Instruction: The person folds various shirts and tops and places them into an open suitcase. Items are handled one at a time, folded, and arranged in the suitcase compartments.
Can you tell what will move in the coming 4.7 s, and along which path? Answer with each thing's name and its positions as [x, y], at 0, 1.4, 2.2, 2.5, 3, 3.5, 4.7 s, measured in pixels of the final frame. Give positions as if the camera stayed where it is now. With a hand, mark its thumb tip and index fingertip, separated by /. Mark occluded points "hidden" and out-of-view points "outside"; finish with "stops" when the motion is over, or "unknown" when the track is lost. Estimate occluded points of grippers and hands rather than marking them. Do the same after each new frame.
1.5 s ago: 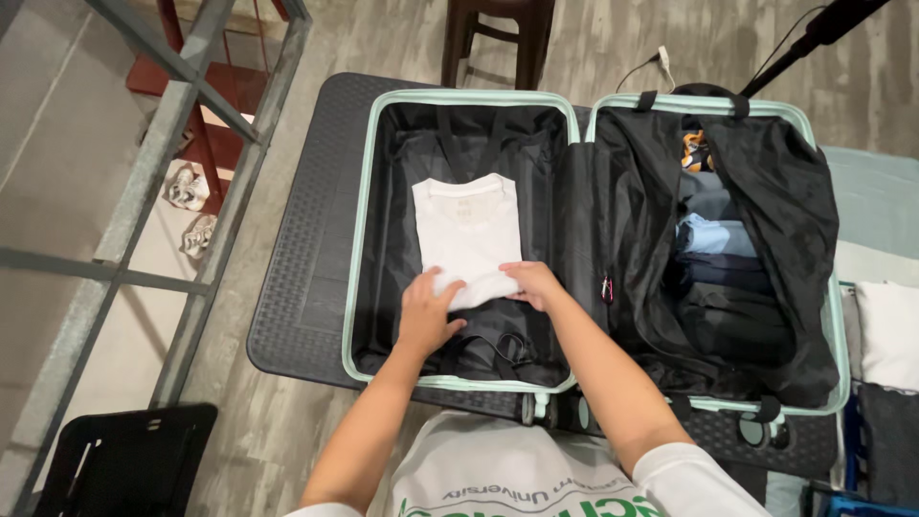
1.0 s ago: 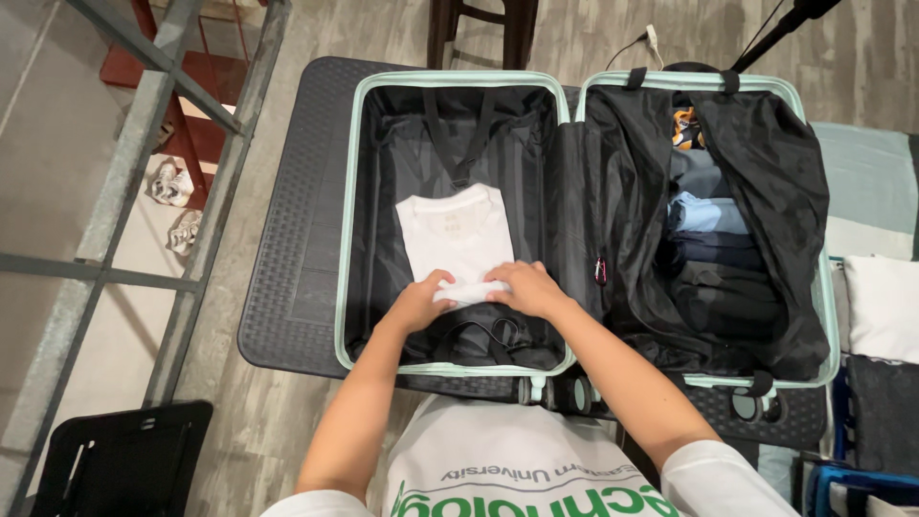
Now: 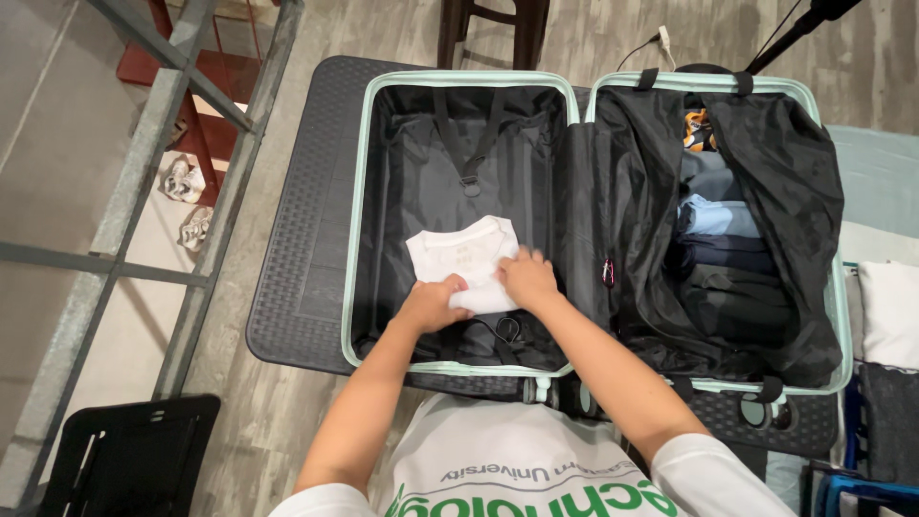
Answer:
white T-shirt: [465, 267] [461, 256] [475, 265] [535, 263] [661, 169] [668, 223] [609, 254]
left hand: [470, 316]/[462, 288] [451, 268]/[440, 248] [472, 286]/[465, 268] [548, 311]/[551, 244] [707, 212]/[686, 156] [674, 254]/[658, 212] [587, 256]/[587, 229]
right hand: [499, 276]/[504, 268] [491, 265]/[502, 275] [468, 265]/[476, 241] [532, 279]/[549, 245] [652, 282]/[693, 243] [594, 323]/[598, 272] [679, 286]/[700, 238]

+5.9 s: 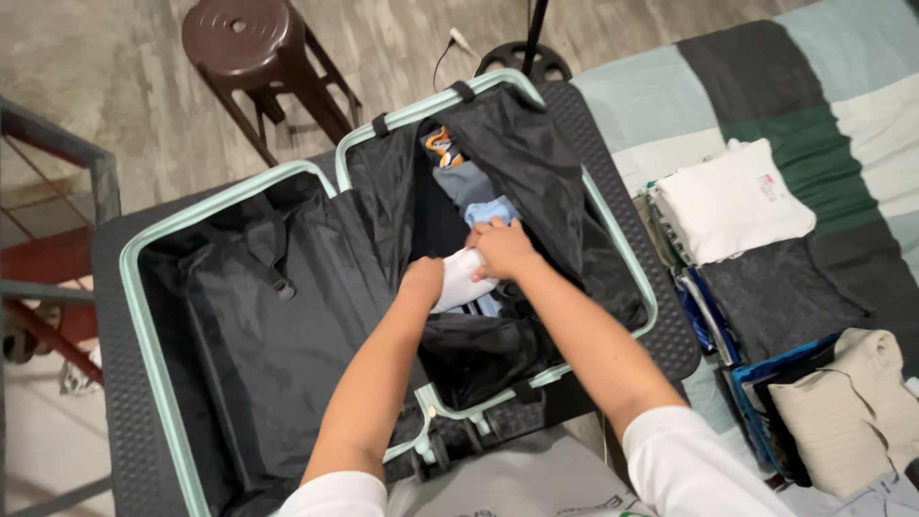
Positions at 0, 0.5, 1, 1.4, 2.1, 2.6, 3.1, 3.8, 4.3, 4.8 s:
white T-shirt: [462, 280] [461, 252] [468, 246] stops
light gray polo shirt: [847, 503] [847, 503] [847, 503] [847, 503] [847, 503] outside outside outside outside [246, 382]
left hand: [433, 276]/[434, 273] [469, 294]/[470, 281] [540, 442]/[547, 434] [692, 491]/[704, 481] [854, 475]/[853, 470] [830, 464]/[823, 456] [847, 492]/outside outside [275, 509]/[311, 488] [218, 385]/[241, 354]
right hand: [475, 281]/[471, 248] [494, 288]/[482, 266] [591, 460]/[588, 448] [679, 496]/[681, 484] [860, 483]/[822, 478] [914, 496]/[903, 487] outside outside [402, 394]/[369, 425] [308, 324]/[304, 313]

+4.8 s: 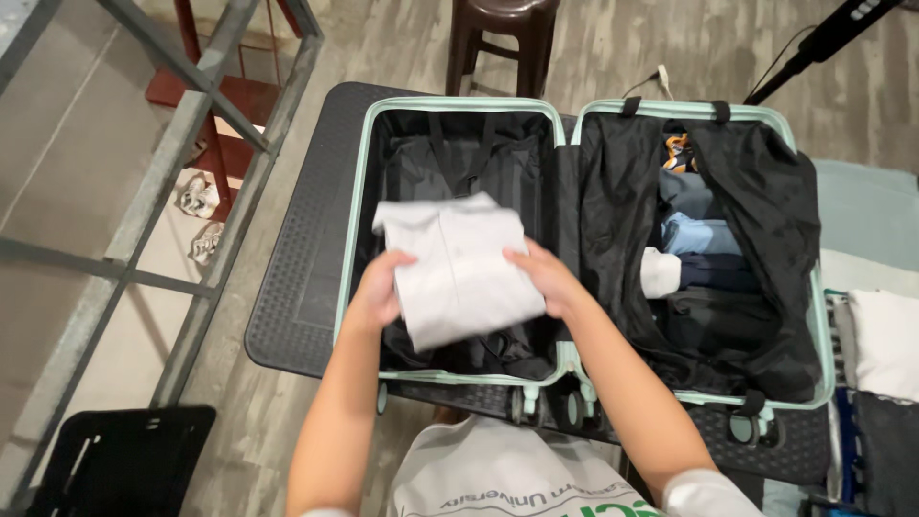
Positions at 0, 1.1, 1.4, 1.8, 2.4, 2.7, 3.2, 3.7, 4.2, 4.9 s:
light gray polo shirt: [459, 270] [454, 239] [456, 253] [460, 249] [455, 247] [453, 252] [446, 257] [445, 258] [453, 248] [456, 269]
left hand: [409, 259]/[429, 245] [446, 303]/[447, 279] [448, 299]/[445, 279] [460, 322]/[461, 277] [459, 310]/[466, 282] [460, 315]/[470, 285] [455, 290]/[453, 268] [454, 275]/[444, 264] [445, 288]/[449, 246] [448, 276]/[437, 261]
right hand: [506, 253]/[497, 242] [497, 269]/[508, 245] [482, 291]/[485, 279] [486, 269]/[490, 272] [471, 264]/[450, 253] [458, 255]/[443, 254] [451, 263]/[447, 258] [467, 268]/[466, 254] [462, 243]/[472, 239] [462, 260]/[454, 278]

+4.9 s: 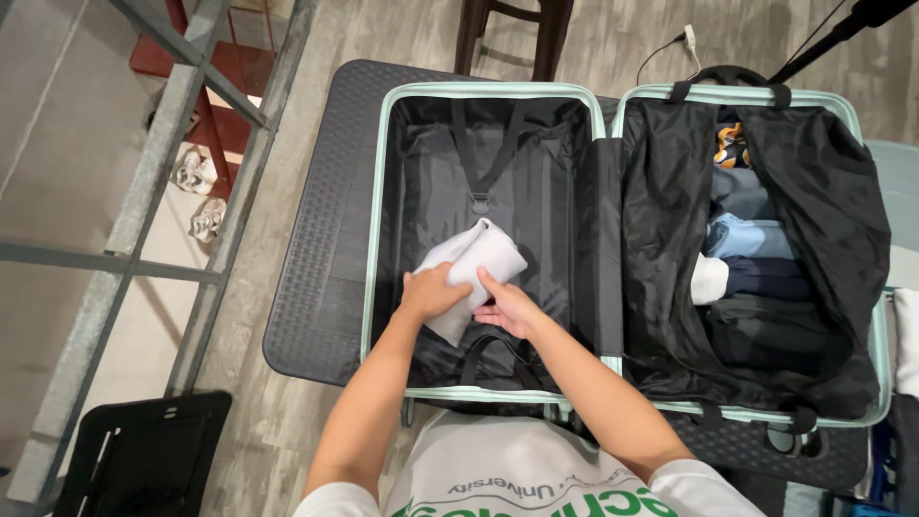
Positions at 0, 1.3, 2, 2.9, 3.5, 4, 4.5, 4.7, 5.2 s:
light gray polo shirt: [472, 274] [517, 301] [705, 343] [768, 316] [688, 329] [701, 334] [674, 324] [679, 322] [699, 305]
left hand: [469, 289]/[456, 270] [500, 308]/[497, 271] [696, 378]/[702, 315] [723, 353]/[738, 294] [646, 332]/[671, 303] [645, 338]/[664, 305] [620, 300]/[613, 297] [618, 305]/[614, 301] [656, 361]/[659, 365]
right hand: [482, 270]/[472, 286] [530, 286]/[520, 270] [698, 336]/[714, 300] [701, 371]/[696, 328] [704, 364]/[704, 342] [721, 370]/[740, 308] [703, 350]/[706, 311] [704, 347]/[713, 309] [721, 370]/[712, 365]

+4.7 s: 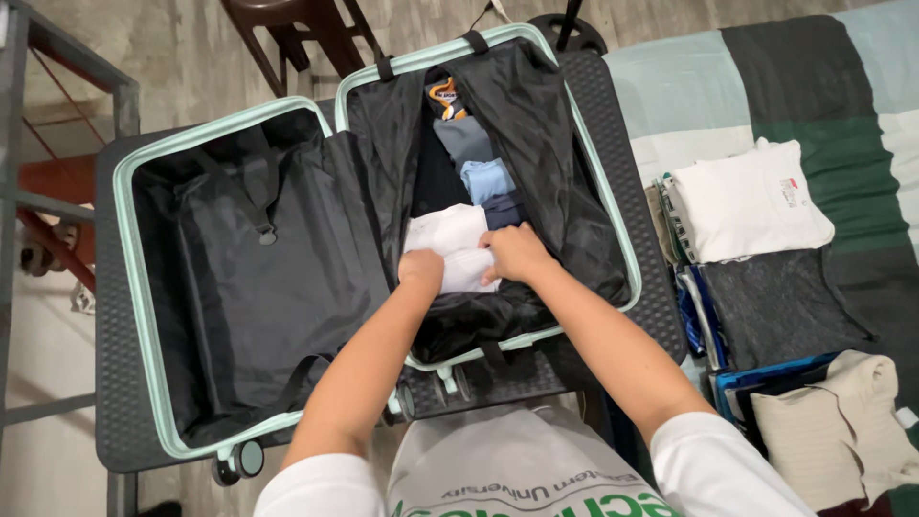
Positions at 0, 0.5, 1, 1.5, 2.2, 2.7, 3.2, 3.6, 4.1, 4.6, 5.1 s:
maroon collared shirt: [862, 510] [862, 510] [862, 510] [862, 510] [862, 510] [862, 510] outside outside outside outside [189, 439]
left hand: [428, 273]/[429, 270] [477, 310]/[486, 312] [481, 310]/[475, 295] [471, 295]/[453, 292] [557, 336]/[555, 315] [749, 472]/[749, 466] [772, 487]/[767, 479] [777, 484]/[770, 475] [731, 466]/[768, 501] outside/[342, 475] [200, 410]/[199, 370]
right hand: [484, 285]/[483, 248] [503, 300]/[497, 298] [497, 313]/[505, 295] [486, 281]/[478, 278] [636, 419]/[632, 413] [758, 514]/[754, 509] outside outside outside outside/[455, 465] [313, 359]/[323, 312]

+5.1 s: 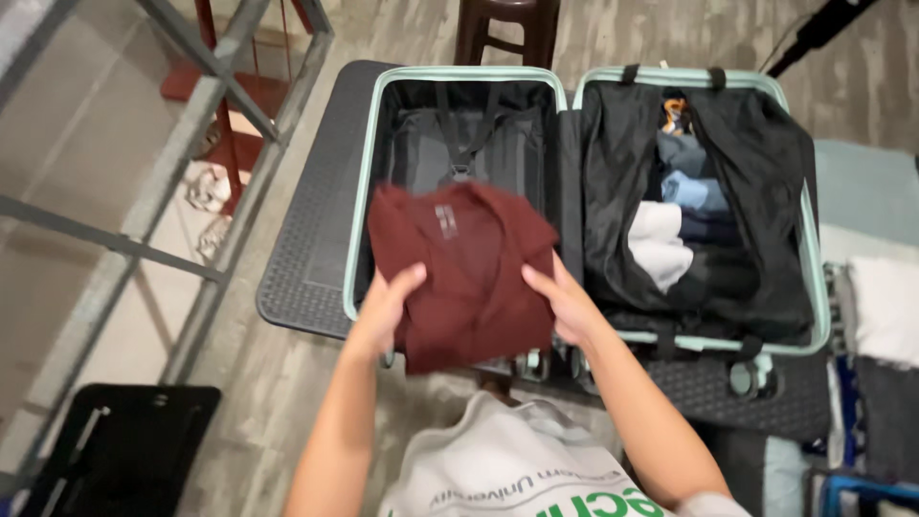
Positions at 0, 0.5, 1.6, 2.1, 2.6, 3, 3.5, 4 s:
maroon collared shirt: [465, 276] [455, 202] [461, 202] [452, 212] [458, 213] [455, 211] [452, 229] [461, 231]
left hand: [419, 271]/[409, 242] [416, 197]/[411, 186] [457, 276]/[470, 227] [448, 267]/[463, 240] [457, 249]/[458, 215] [453, 257]/[461, 209] [448, 259]/[451, 223] [458, 255]/[457, 205]
right hand: [527, 269]/[531, 237] [498, 200]/[500, 182] [504, 234]/[495, 245] [488, 260]/[491, 219] [493, 230]/[509, 230] [488, 217]/[510, 207] [485, 250]/[477, 210] [474, 232]/[474, 203]

